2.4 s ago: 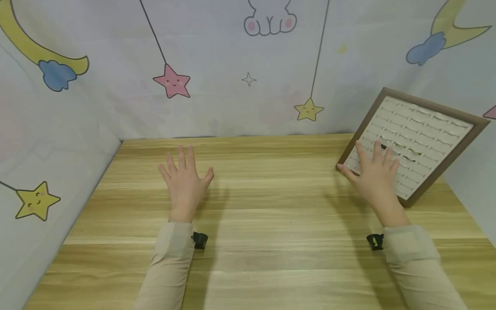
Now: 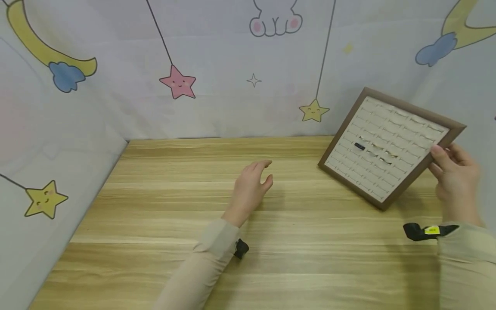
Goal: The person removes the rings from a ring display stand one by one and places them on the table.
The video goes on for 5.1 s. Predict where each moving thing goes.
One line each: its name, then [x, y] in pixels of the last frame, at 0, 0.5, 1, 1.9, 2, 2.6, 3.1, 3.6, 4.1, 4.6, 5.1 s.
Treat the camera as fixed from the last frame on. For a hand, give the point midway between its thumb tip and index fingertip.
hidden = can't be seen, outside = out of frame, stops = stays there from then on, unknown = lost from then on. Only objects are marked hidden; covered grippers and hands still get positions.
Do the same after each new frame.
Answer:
wood-framed ring display stand: [387, 147] hidden hidden [298, 158] stops
thin silver ring: [363, 139] [363, 139] [363, 139] [363, 139] [363, 139] [278, 155] [274, 154] [230, 149] [198, 164] [182, 180] [182, 183]
left hand: [267, 169] [275, 161] [274, 158] [273, 159] [274, 159] [274, 160] [267, 156] [228, 150] [195, 163] [179, 177] [179, 180]

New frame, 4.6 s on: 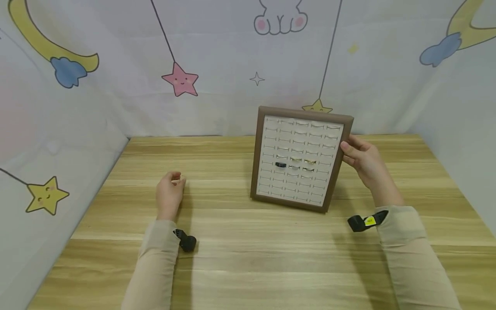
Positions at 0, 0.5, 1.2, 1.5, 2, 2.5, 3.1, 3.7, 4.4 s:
wide black ring: [281, 164] [281, 164] [281, 164] [281, 164] [281, 164] [281, 164] [281, 166] [282, 167] [228, 153]
left hand: [180, 175] [181, 179] [194, 164] [221, 152] [265, 161] [278, 167] [277, 169] [276, 172] [228, 153]

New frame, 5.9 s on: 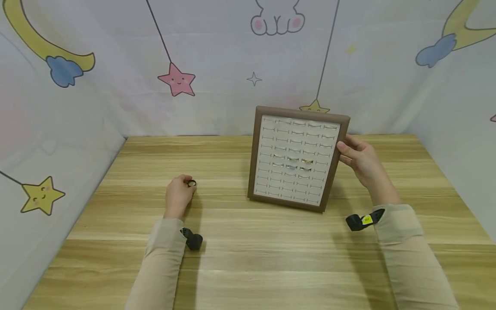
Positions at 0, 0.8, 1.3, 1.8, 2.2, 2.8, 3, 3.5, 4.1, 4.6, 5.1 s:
slim gold ring: [293, 159] [293, 159] [293, 159] [293, 159] [293, 159] [294, 160] [294, 160] [280, 154] [234, 159] [209, 177] [206, 182]
left hand: [190, 181] [213, 152] [259, 148] [286, 160] [289, 162] [289, 166] [289, 166] [277, 155] [232, 159] [207, 173] [203, 179]

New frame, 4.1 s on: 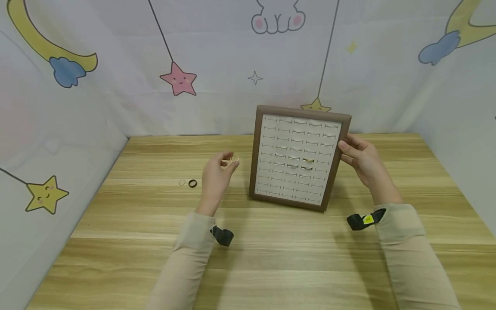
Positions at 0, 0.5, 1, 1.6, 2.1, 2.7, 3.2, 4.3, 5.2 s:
slim gold ring: [235, 158] [210, 176] [207, 181] stops
silver band ring: [292, 166] [292, 166] [292, 166] [292, 166] [292, 166] [292, 166] [292, 166] [293, 168] [259, 159]
left hand: [233, 158] [209, 172] [205, 178] [205, 179] [213, 169] [259, 160] [287, 166] [290, 171] [257, 160]

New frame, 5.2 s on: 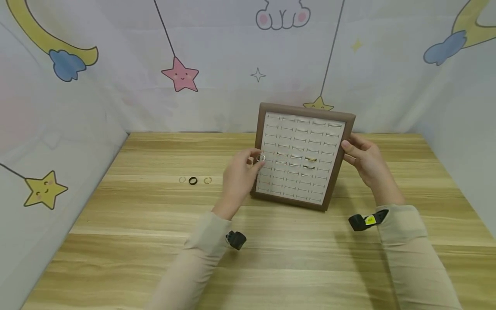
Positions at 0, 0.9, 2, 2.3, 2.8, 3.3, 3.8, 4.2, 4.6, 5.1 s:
silver band ring: [261, 158] [193, 180] [181, 189] stops
left hand: [259, 158] [192, 176] [179, 187] [182, 178] [218, 153] [273, 153] [303, 161] [307, 163] [306, 165] [303, 166]

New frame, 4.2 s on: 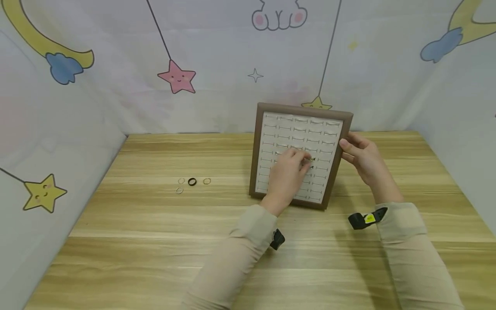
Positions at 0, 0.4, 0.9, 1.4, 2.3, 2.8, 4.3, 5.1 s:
shiny gold ring: [311, 159] [311, 160] [309, 161] [277, 159] [217, 175] [195, 186] hidden [191, 191]
left hand: [306, 163] [305, 165] [302, 165] [274, 159] [216, 174] [194, 184] [208, 170] [273, 155]

